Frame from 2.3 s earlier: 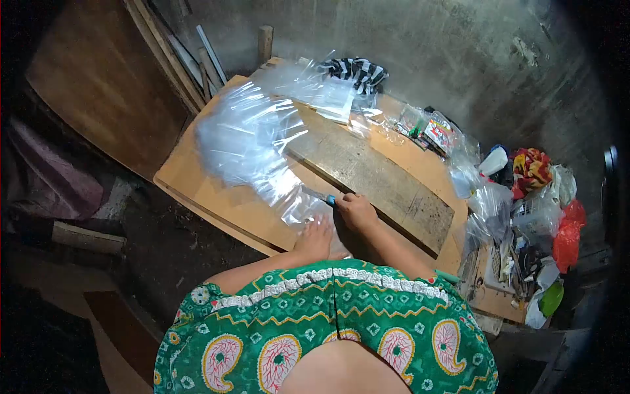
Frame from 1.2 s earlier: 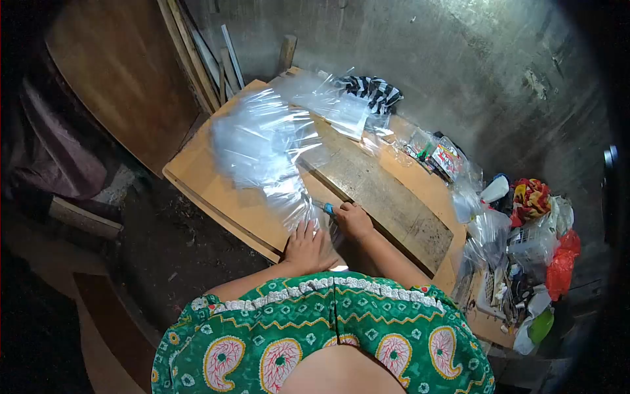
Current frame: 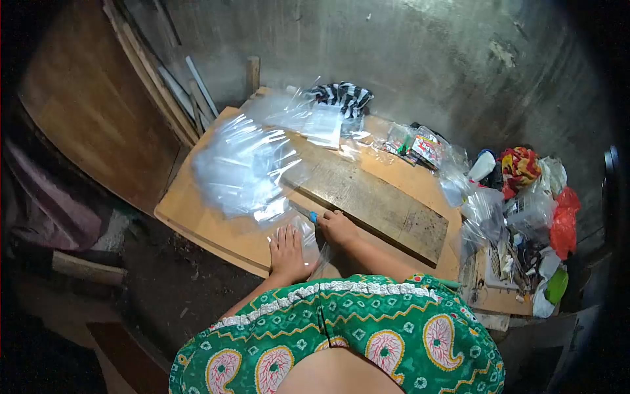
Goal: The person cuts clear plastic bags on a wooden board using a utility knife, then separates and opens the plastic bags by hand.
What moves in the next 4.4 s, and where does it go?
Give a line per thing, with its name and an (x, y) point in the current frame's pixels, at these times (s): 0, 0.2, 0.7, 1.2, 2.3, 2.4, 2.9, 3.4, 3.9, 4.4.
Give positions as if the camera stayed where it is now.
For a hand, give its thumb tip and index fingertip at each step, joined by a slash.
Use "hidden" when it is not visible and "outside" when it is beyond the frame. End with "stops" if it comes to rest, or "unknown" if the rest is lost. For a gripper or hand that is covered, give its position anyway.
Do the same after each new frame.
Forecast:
blue-handled utility knife: (312, 217) (317, 221) (420, 193) (427, 192) stops
stack of clear plastic bags: hidden hidden (282, 231) (272, 234) (246, 216) (235, 206) (134, 139) (164, 130) (169, 124) (135, 128)
left hand: (316, 260)/(294, 228) (310, 256)/(294, 231) (283, 244)/(266, 230) (275, 247)/(266, 237) (244, 204)/(230, 191) (218, 188)/(221, 185) (112, 131)/(118, 129) (155, 101)/(167, 100) (157, 101)/(167, 95) (116, 117)/(120, 118)
right hand: (323, 227)/(321, 221) (329, 228)/(326, 222) (420, 202)/(421, 195) (345, 164)/(342, 153) (261, 210)/(258, 199) (251, 191)/(251, 189) (299, 186)/(296, 175) (206, 120)/(201, 119) (178, 80)/(179, 76) (287, 224)/(278, 213)

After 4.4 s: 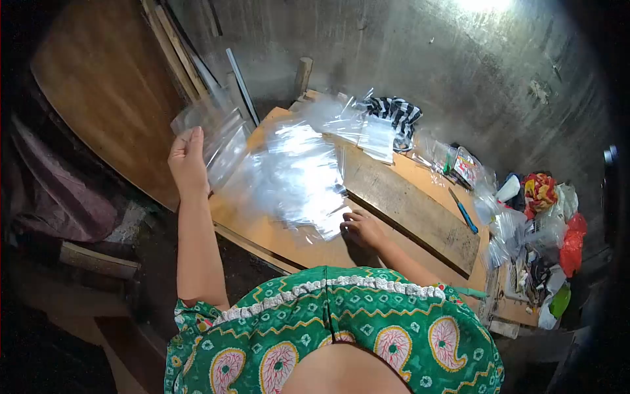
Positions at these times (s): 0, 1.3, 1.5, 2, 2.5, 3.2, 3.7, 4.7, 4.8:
stack of clear plastic bags: (219, 143) (296, 151) (301, 156) (250, 138) (282, 161) (307, 193) (252, 143) (310, 153) (311, 155)
left hand: (195, 128)/(199, 129) (281, 122)/(288, 124) (270, 117)/(292, 121) (226, 131)/(231, 128) (269, 136)/(274, 132) (305, 158)/(310, 152) (225, 137)/(228, 138) (300, 129)/(304, 125) (299, 133)/(304, 128)
right hand: (350, 233)/(344, 223) (320, 102)/(320, 97) (311, 105)/(311, 100) (345, 212)/(343, 203) (350, 231)/(347, 228) (331, 142)/(330, 140) (351, 200)/(346, 191) (327, 109)/(325, 109) (327, 110)/(327, 109)

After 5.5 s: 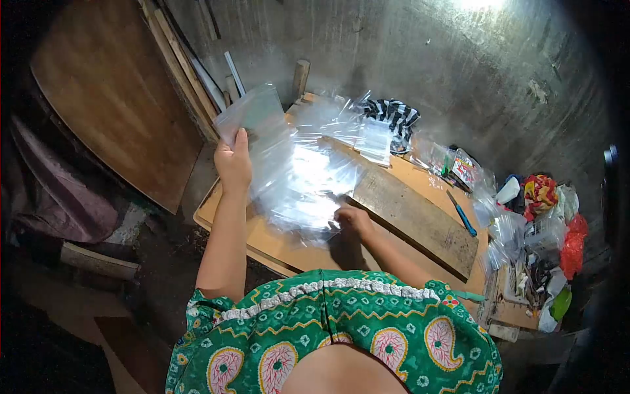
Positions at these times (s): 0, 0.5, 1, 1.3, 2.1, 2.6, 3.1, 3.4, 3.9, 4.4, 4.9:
stack of clear plastic bags: (264, 138) (301, 171) (308, 173) (311, 171) (284, 147) (291, 156) (295, 169) (310, 171) (304, 164) (270, 145) (284, 151)
left hand: (242, 128)/(245, 125) (286, 146)/(292, 138) (298, 147)/(302, 139) (302, 147)/(304, 141) (260, 127)/(271, 128) (266, 136)/(277, 138) (273, 142)/(282, 145) (290, 141)/(298, 143) (273, 133)/(293, 129) (245, 126)/(252, 126) (265, 131)/(270, 130)
right hand: (336, 217)/(338, 218) (327, 138)/(327, 135) (315, 130)/(315, 130) (320, 125)/(317, 124) (356, 194)/(358, 194) (384, 195)/(376, 173) (383, 206)/(370, 200) (337, 161)/(336, 147) (319, 132)/(321, 129) (346, 195)/(347, 189) (344, 188)/(336, 184)

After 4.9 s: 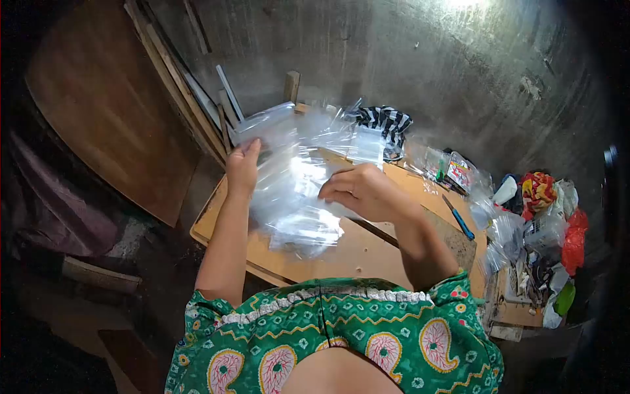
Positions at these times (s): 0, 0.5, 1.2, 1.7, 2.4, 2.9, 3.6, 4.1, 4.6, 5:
stack of clear plastic bags: (275, 161) (303, 192) (275, 159) (272, 160) (279, 166) (297, 180) (281, 156) (287, 183) (299, 198) (297, 198)
left hand: (255, 141)/(260, 139) (286, 157)/(295, 152) (252, 140)/(255, 137) (250, 141)/(253, 140) (261, 140)/(265, 141) (277, 148)/(281, 147) (254, 142)/(258, 142) (283, 157)/(284, 154) (306, 182)/(299, 178) (295, 176)/(294, 169)
right hand: (333, 195)/(325, 191) (296, 148)/(293, 145) (341, 209)/(350, 200) (348, 203)/(348, 191) (330, 197)/(328, 196) (300, 133)/(300, 129) (347, 192)/(355, 192) (360, 157)/(359, 148) (375, 138)/(383, 137) (383, 131)/(385, 121)

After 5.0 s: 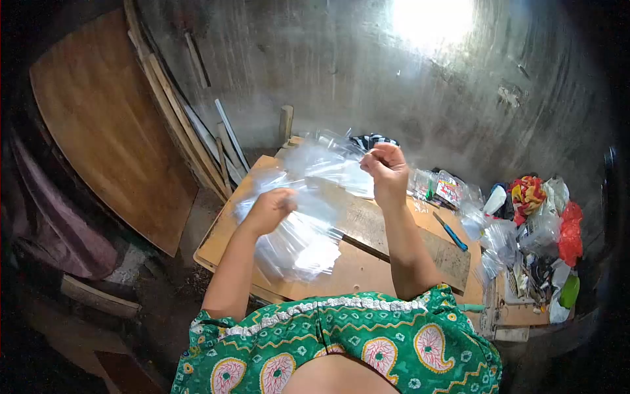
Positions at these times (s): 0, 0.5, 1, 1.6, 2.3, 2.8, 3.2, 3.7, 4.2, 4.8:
stack of clear plastic bags: (293, 222) (292, 198) (310, 200) (347, 233) (356, 250) (417, 172) (412, 192) stops
stack of clear plastic bags: hidden hidden hidden hidden hidden hidden hidden hidden (301, 246) (288, 209)
left hand: (291, 204)/(290, 198) (281, 173)/(282, 173) (291, 168)/(301, 168) (328, 205)/(334, 189) (346, 240)/(339, 236) (348, 279)/(347, 264) (345, 278)/(344, 261) (314, 265)/(315, 254) (291, 248)/(287, 232) (280, 184)/(281, 189)
right hand: (366, 159)/(367, 150) (303, 168)/(300, 164) (331, 144)/(334, 142) (354, 214)/(346, 208) (370, 248)/(367, 240) (423, 178)/(426, 172) (422, 194)/(428, 187) (311, 256)/(303, 244) (305, 237)/(306, 237) (315, 224)/(313, 221)

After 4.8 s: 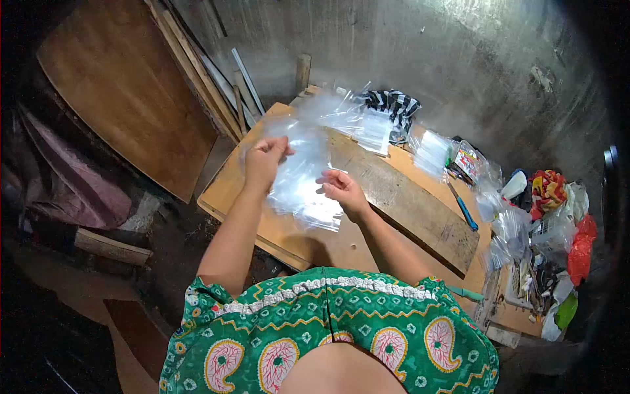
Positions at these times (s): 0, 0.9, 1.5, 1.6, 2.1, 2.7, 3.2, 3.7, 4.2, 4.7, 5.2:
stack of clear plastic bags: (293, 165) (234, 151) (308, 180) (315, 181) (297, 181) (274, 169) (307, 189) (227, 165) (272, 169) (311, 206) (264, 171)
left hand: (286, 137)/(287, 143) (202, 137)/(214, 135) (289, 146)/(305, 149) (292, 147)/(310, 150) (279, 152)/(287, 152) (251, 150)/(258, 146) (293, 162)/(301, 157) (204, 156)/(209, 149) (250, 152)/(255, 149) (301, 180)/(312, 174) (242, 158)/(249, 159)
right hand: (324, 183)/(321, 179) (334, 248)/(329, 238) (336, 148)/(331, 147) (333, 144)/(327, 144) (328, 172)/(327, 165) (333, 226)/(332, 224) (321, 148)/(322, 147) (338, 211)/(332, 198) (343, 231)/(342, 231) (323, 164)/(323, 165) (331, 167)/(329, 154)

